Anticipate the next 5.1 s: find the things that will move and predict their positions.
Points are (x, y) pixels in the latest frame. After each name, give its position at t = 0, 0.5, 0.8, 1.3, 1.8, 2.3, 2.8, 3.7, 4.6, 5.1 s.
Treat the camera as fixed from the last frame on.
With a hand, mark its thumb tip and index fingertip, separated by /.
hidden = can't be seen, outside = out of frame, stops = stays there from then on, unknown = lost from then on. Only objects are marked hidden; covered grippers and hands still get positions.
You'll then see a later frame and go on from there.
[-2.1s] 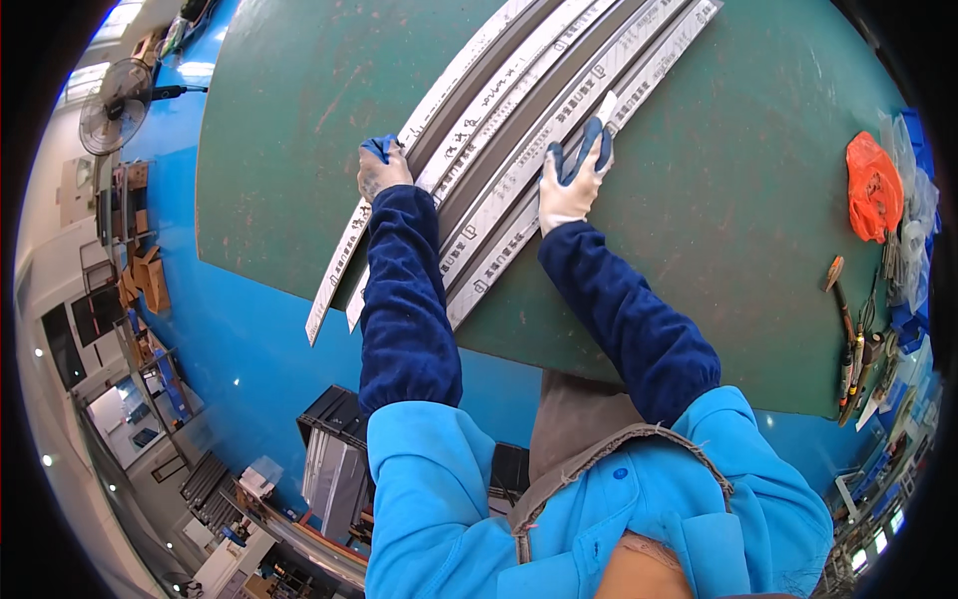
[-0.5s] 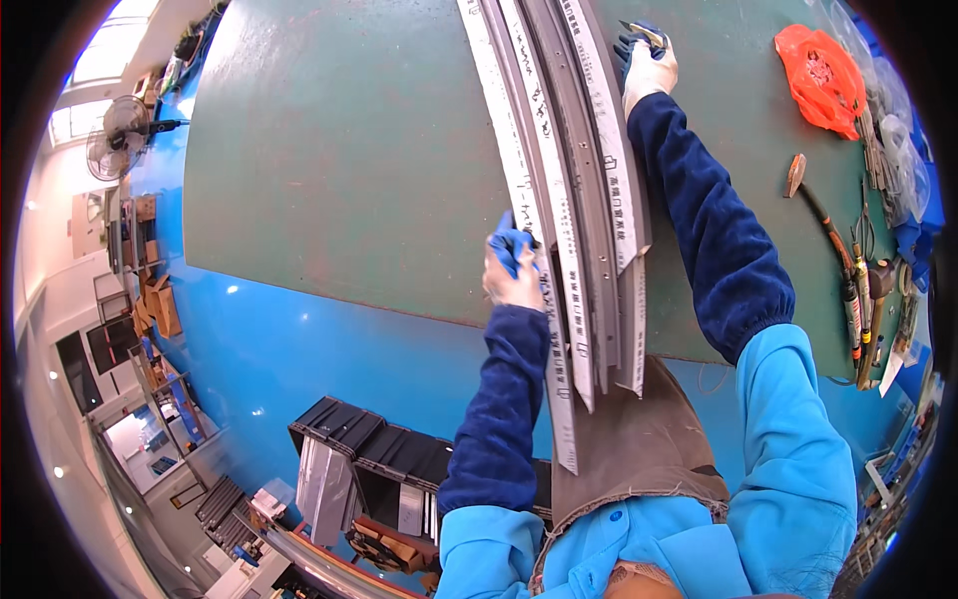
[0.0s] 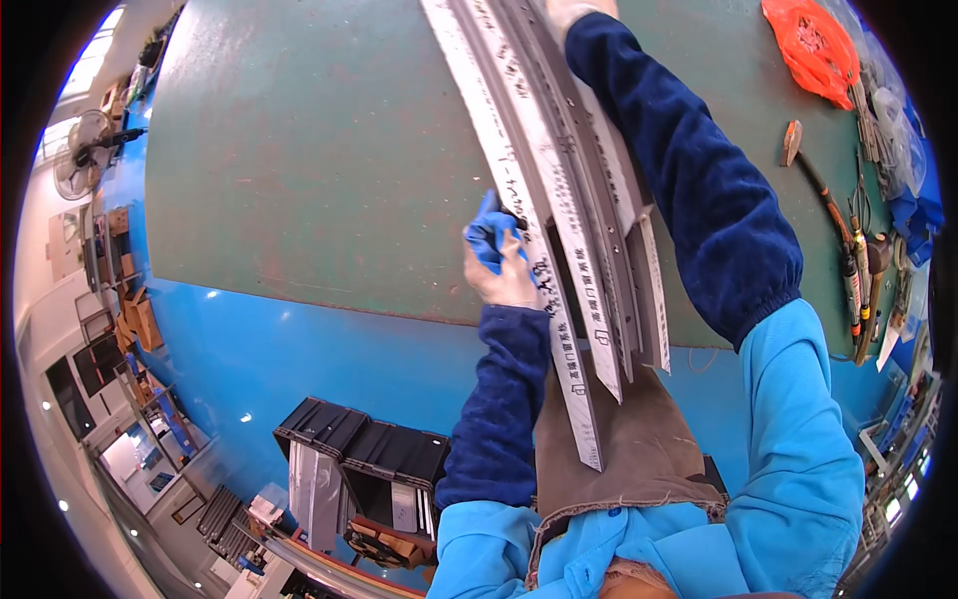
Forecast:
long mitred aluminium profile with printed film: (510, 180) (528, 190) (536, 206) (519, 242) (504, 235) (549, 273) (605, 266) (501, 277) (472, 270) (472, 270)
short mitred aluminium profile with printed film: (491, 75) (434, 100) (451, 126) (434, 123) (428, 118) (480, 212) (565, 252) stops
long aluminium profile with drilled holes: (551, 157) (504, 133) (514, 147) (517, 159) (517, 159) (541, 202) (604, 228) (604, 228) (594, 236) (590, 219)
aluminium profile with white printed film: (569, 112) (465, 71) (488, 87) (526, 122) (526, 122) (530, 161) (636, 224) stops
grey aluminium profile with printed film: (611, 142) (495, 55) (519, 65) (588, 95) (563, 92) (566, 126) (661, 217) stops
knife with white taped handle: hidden hidden hidden (628, 288) (607, 276) (596, 260) (784, 296) (693, 306) (688, 283) (729, 261)
left hand: (509, 239)/(501, 219) (597, 259)/(564, 242) (593, 268)/(576, 257) (564, 58)/(555, 38) (546, 57)/(535, 44) (469, 87)/(466, 80) (604, 297)/(603, 272) (555, 313)/(579, 289) (543, 287)/(557, 253) (617, 282)/(612, 250)
right hand: outside (456, 8)/outside (551, 14)/outside (621, 327)/(630, 297) (610, 296)/(610, 275) (624, 283)/(616, 263) (751, 325)/(780, 300) (670, 335)/(684, 316) (679, 311)/(679, 299) (680, 273)/(688, 254)

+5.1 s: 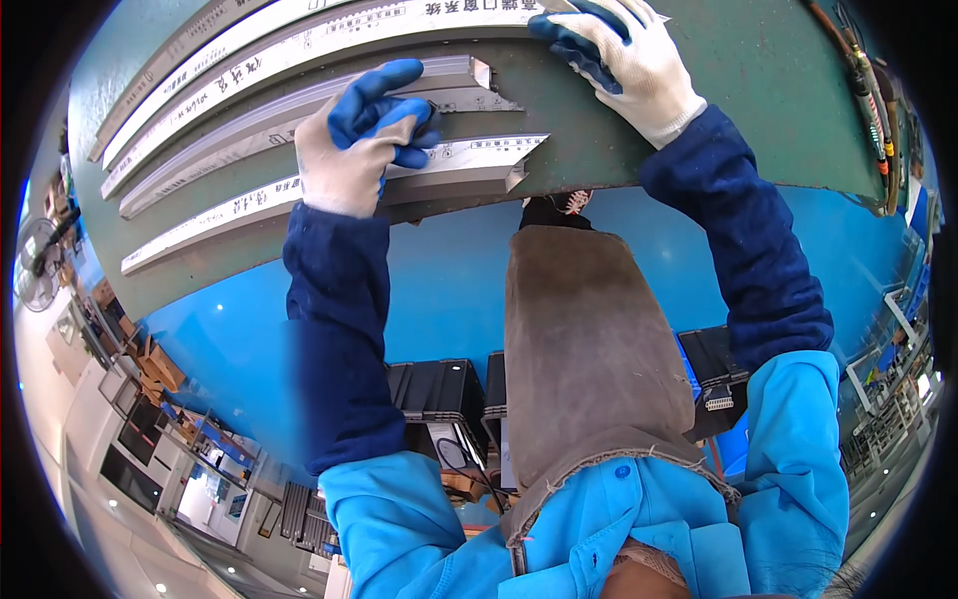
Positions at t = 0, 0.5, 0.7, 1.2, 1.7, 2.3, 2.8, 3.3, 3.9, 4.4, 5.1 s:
long mitred aluminium profile with printed film: (296, 195) (296, 195) (296, 195) (296, 195) (296, 195) (313, 190) (331, 194) (338, 151) stops
long aluminium profile with drilled holes: (307, 45) (386, 19) stops
knife with white taped handle: (641, 10) (656, 95) (699, 108) (755, 114) (683, 148) (780, 108) (634, 222) (594, 235) (568, 230) (567, 229) (590, 208)
small white and black piece: hidden (577, 114) (624, 150) (629, 161) (633, 171) (750, 114) (766, 122) (766, 122) hidden hidden hidden
left hand: (418, 110)/(395, 68) (569, 111)/(532, 68) (604, 121)/(589, 84) (498, 190)/(488, 166) (600, 182)/(608, 173) (478, 203)/(467, 172) (513, 213)/(479, 165) (500, 179)/(489, 109) (521, 189)/(528, 153) (518, 189)/(518, 150) (513, 190)/(518, 154)
right hand: (562, 63)/(545, 17) (603, 169)/(643, 100) (668, 169)/(708, 114) (742, 143)/(755, 111) (650, 212)/(691, 141) (768, 144)/(792, 114) (644, 257)/(638, 203) (606, 246)/(590, 225) (583, 247)/(559, 230) (582, 246)/(558, 230) (609, 230)/(585, 207)

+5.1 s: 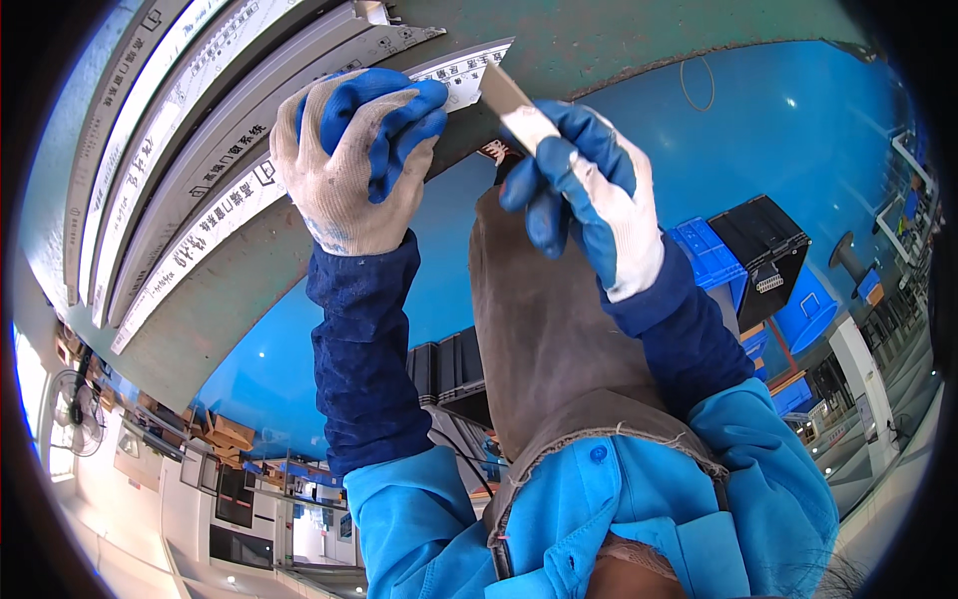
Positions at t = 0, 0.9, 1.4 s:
knife with white taped handle: (525, 124) (522, 158) (526, 145)
right hand: (555, 141)/(522, 126) (557, 164)/(523, 153) (565, 154)/(526, 142)

